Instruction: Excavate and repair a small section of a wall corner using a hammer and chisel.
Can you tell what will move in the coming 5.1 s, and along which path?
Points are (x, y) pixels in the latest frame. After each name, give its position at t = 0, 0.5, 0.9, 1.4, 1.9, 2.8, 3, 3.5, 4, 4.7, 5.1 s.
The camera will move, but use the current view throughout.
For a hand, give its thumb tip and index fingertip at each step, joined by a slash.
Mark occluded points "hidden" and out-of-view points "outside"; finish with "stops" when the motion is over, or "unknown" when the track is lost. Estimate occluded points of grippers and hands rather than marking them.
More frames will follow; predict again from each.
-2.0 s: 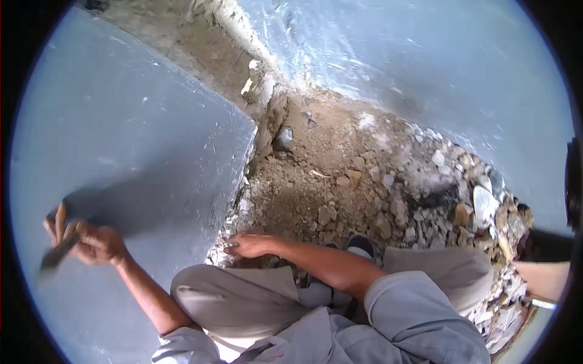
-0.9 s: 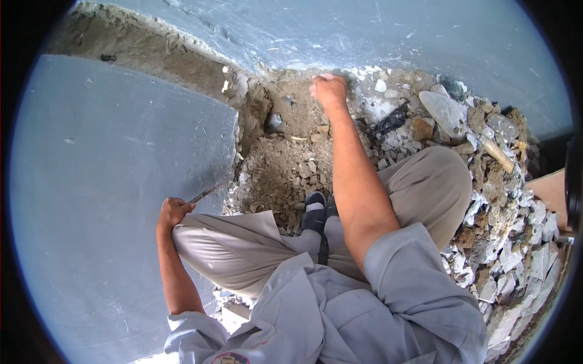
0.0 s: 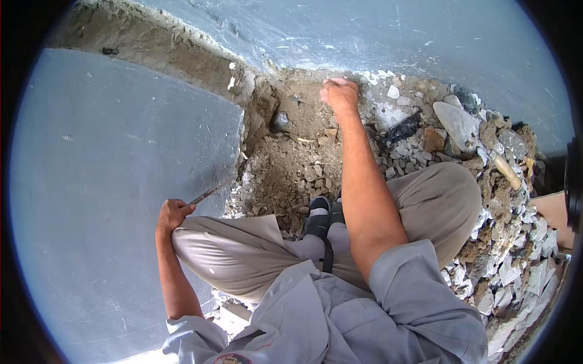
steel chisel: (200, 197) (204, 199) (201, 197) (198, 198) (199, 197) (88, 242) (100, 206) (263, 127) (295, 110) stops
left hand: (193, 206)/(182, 214) (195, 208)/(188, 214) (189, 207)/(183, 215) (185, 209)/(180, 218) (189, 206)/(185, 214) (88, 232)/(92, 224) (111, 205)/(126, 211) (182, 151)/(174, 141) (156, 153)/(147, 138) stops
right hand: (324, 79)/(323, 83) (324, 88)/(323, 90) (323, 78)/(324, 82) (326, 73)/(327, 77) (328, 83)/(329, 87) (292, 115)/(295, 116) (253, 122)/(256, 126) (258, 129)/(259, 135) (301, 120)/(302, 123) (303, 118)/(306, 117) (305, 111)/(305, 111)

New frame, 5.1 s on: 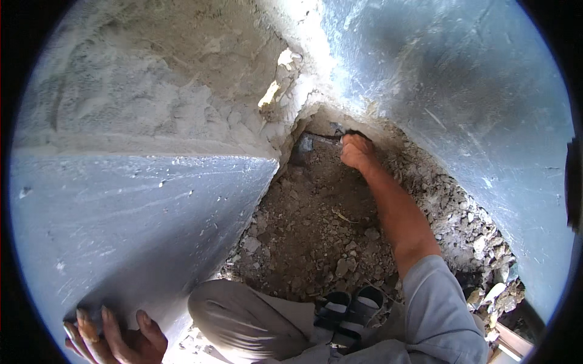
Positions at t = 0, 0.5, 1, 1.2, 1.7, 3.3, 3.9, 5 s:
steel chisel: (333, 138) (336, 142) (341, 142) (317, 149) (341, 139) (321, 147) hidden (318, 229)
left hand: (130, 315)/(95, 306) (165, 283)/(149, 269) (179, 280)/(159, 264) (174, 283)/(158, 267) (183, 285)/(165, 269) (190, 280)/(167, 262) (206, 269)/(185, 248) (283, 260)/(281, 234)
right hand: (348, 149)/(346, 146) (340, 160)/(342, 155) (352, 148)/(356, 147) (317, 160)/(318, 161) (348, 147)/(345, 148) (324, 152)/(324, 154) (322, 156)/(322, 158) (352, 235)/(357, 236)

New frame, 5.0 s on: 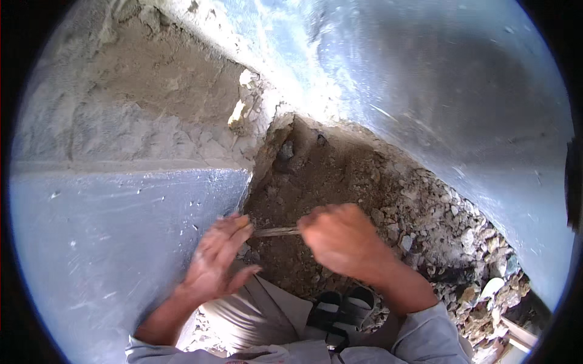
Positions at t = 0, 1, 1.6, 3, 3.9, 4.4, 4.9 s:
steel chisel: (284, 231) (228, 223) (241, 219) (248, 193) (249, 221) (307, 237) (317, 194)
hammer with black wrapped handle: (451, 275) (451, 275) (451, 275) (451, 275) (451, 275) (427, 279) (398, 215)
left hand: (255, 260)/(251, 236) (240, 225)/(239, 235) (251, 223)/(248, 230) (244, 210)/(251, 219) (253, 219)/(259, 214) (313, 229)/(316, 231) (321, 191)/(323, 190)
right hand: (317, 236)/(324, 237) (272, 156)/(273, 153) (286, 155)/(287, 152) (290, 152)/(291, 149) (428, 279)/(435, 262) (426, 295)/(432, 283) (376, 228)/(383, 219)

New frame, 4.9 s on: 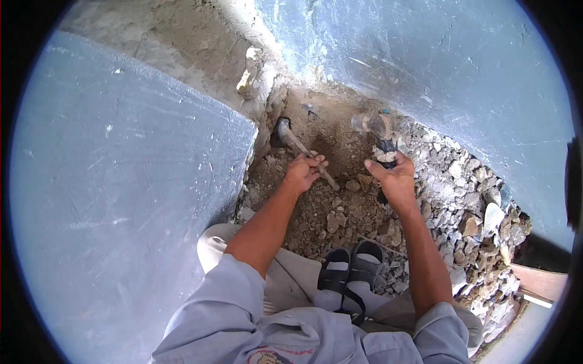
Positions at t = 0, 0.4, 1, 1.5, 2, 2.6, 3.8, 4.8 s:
steel chisel: (312, 158) (322, 138) (299, 158) (296, 167) (297, 167) (288, 147) (294, 145) (282, 152)
hammer with black wrapped handle: (385, 147) (392, 148) (385, 158) (381, 161) (384, 163) (331, 164) (348, 138) (317, 158)
left hand: (314, 155)/(316, 154) (324, 140)/(322, 134) (304, 150)/(304, 147) (298, 161)/(303, 160) (298, 163)/(302, 161) (283, 145)/(289, 140) (287, 142)/(297, 134) (278, 146)/(286, 137)
right hand: (369, 162)/(374, 155) (374, 157)/(381, 150) (368, 168)/(373, 165) (364, 173)/(369, 171) (365, 181)/(372, 178) (325, 184)/(328, 180) (332, 158)/(338, 150) (305, 175)/(309, 171)

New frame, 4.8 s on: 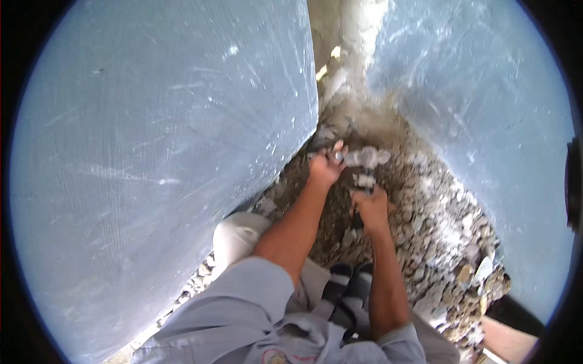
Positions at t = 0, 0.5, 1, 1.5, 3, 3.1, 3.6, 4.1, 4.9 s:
steel chisel: (324, 156) (338, 158) (345, 165) (340, 155) (338, 156) (336, 154) (338, 150) (335, 156) (323, 163)
hammer with black wrapped handle: (365, 175) (461, 202) (431, 192) (498, 161) (426, 170) (419, 169) (416, 158) (397, 162) (408, 186)
left hand: (323, 148)/(333, 142) (337, 153)/(346, 151) (349, 161)/(356, 162) (341, 147)/(351, 143) (337, 151)/(342, 148) (335, 148)/(341, 145) (334, 145)/(344, 138) (335, 149)/(345, 144) (331, 159)/(338, 161)
right hand: (352, 187)/(354, 184) (433, 194)/(436, 192) (412, 198)/(419, 192) (472, 158)/(475, 155) (406, 185)/(411, 178) (400, 185)/(407, 178) (395, 171)/(404, 162) (382, 176)/(386, 173) (396, 201)/(402, 199)

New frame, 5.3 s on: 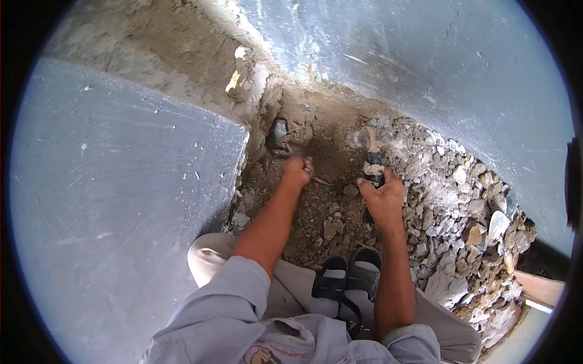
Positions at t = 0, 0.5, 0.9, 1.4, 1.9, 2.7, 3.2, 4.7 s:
steel chisel: (295, 162) (304, 159) (288, 146) (289, 142) (287, 145) (296, 144) (296, 149) (294, 154)
hammer with black wrapped handle: (373, 159) (366, 160) (374, 153) (344, 136) (341, 145) (331, 150) (339, 175) (330, 147)
left hand: (302, 157)/(307, 156) (305, 155)/(312, 154) (282, 142)/(294, 135) (284, 139)/(292, 133) (283, 141)/(289, 138) (294, 142)/(306, 139) (294, 144)/(300, 144) (298, 148)/(302, 149)
right hand: (364, 179)/(371, 174) (357, 181)/(365, 174) (356, 166)/(367, 158) (333, 153)/(338, 150) (328, 165)/(336, 161) (319, 166)/(324, 165) (341, 199)/(354, 189) (336, 167)/(342, 160)

